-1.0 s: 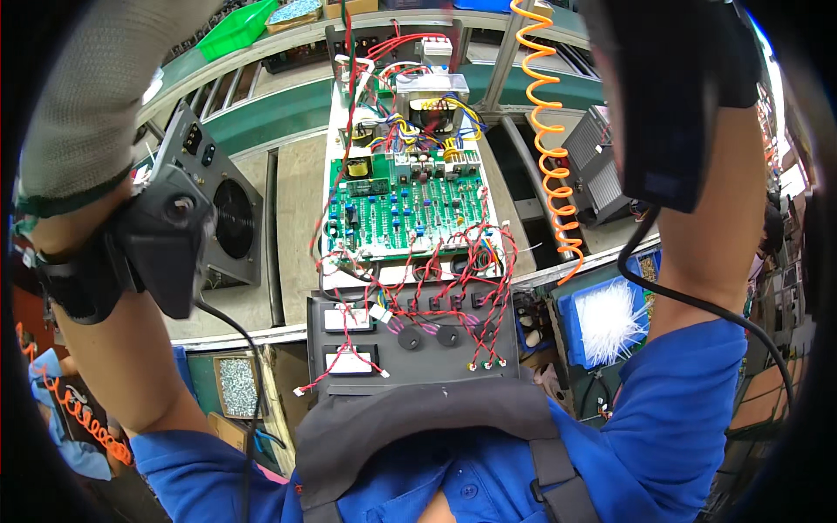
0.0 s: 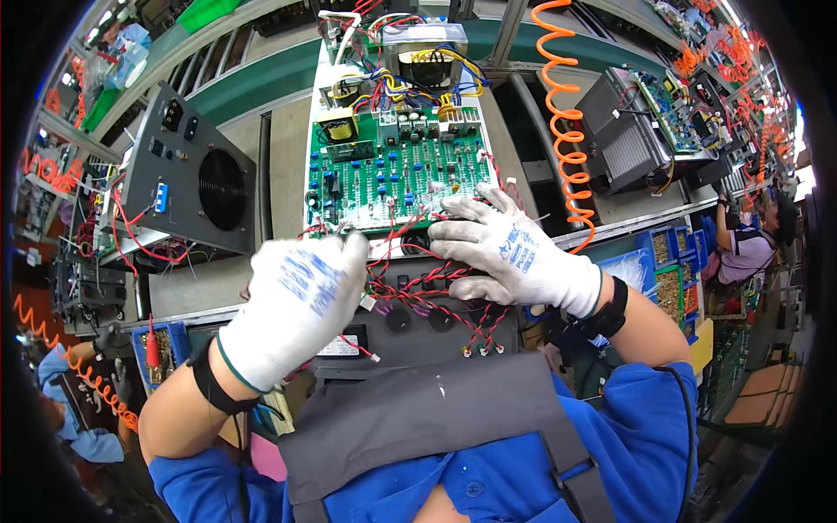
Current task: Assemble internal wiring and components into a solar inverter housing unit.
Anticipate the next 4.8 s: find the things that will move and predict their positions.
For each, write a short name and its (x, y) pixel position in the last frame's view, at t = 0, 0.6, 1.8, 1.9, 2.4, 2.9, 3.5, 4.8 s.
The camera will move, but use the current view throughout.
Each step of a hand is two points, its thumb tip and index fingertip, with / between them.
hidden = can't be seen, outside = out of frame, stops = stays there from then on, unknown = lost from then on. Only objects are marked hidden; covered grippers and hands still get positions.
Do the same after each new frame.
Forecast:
red and black twisted wire lead: (311, 233) (245, 269) (314, 232) (319, 230) (321, 232) (272, 247) (320, 229) (300, 245)
left hand: (345, 262)/(345, 256) (356, 281)/(352, 274) (341, 282)/(337, 271) (351, 284)/(344, 268) (337, 272)/(331, 268) (364, 250)/(353, 244) (359, 276)/(350, 260) (394, 249)/(377, 256)
right hand: (454, 293)/(442, 250) (425, 249)/(419, 234) (381, 247)/(382, 244) (379, 247)/(379, 244) (382, 246)/(378, 240) (504, 165)/(500, 149) (481, 191)/(470, 143) (473, 160)/(457, 123)

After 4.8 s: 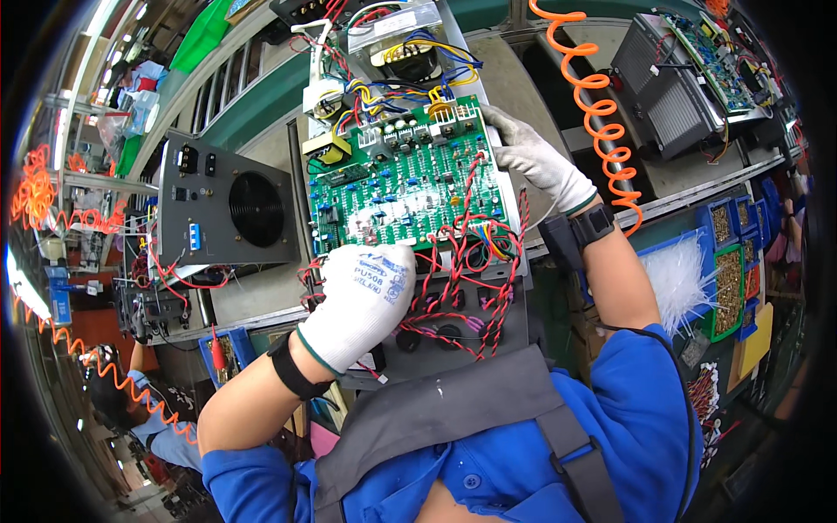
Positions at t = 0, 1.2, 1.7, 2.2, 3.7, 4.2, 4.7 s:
dark gray front panel with knobs and meters: (429, 335) (429, 335) (429, 335) (429, 335) (459, 355) (461, 343) (463, 355)
red and black twisted wire lead: (311, 275) (315, 266) (321, 263) (320, 347) (361, 337) hidden hidden
left hand: (406, 266)/(389, 275) (380, 294)/(366, 300) (383, 282)/(373, 284) (310, 373)/(305, 369) (390, 348)/(384, 361) (406, 319)/(392, 323) (383, 292)/(373, 289)
right hand: (486, 154)/(465, 112) (493, 144)/(484, 117) (537, 171)/(535, 146) (547, 301)/(538, 293) (558, 362)/(538, 349) (600, 328)/(583, 306) (609, 358)/(581, 324)

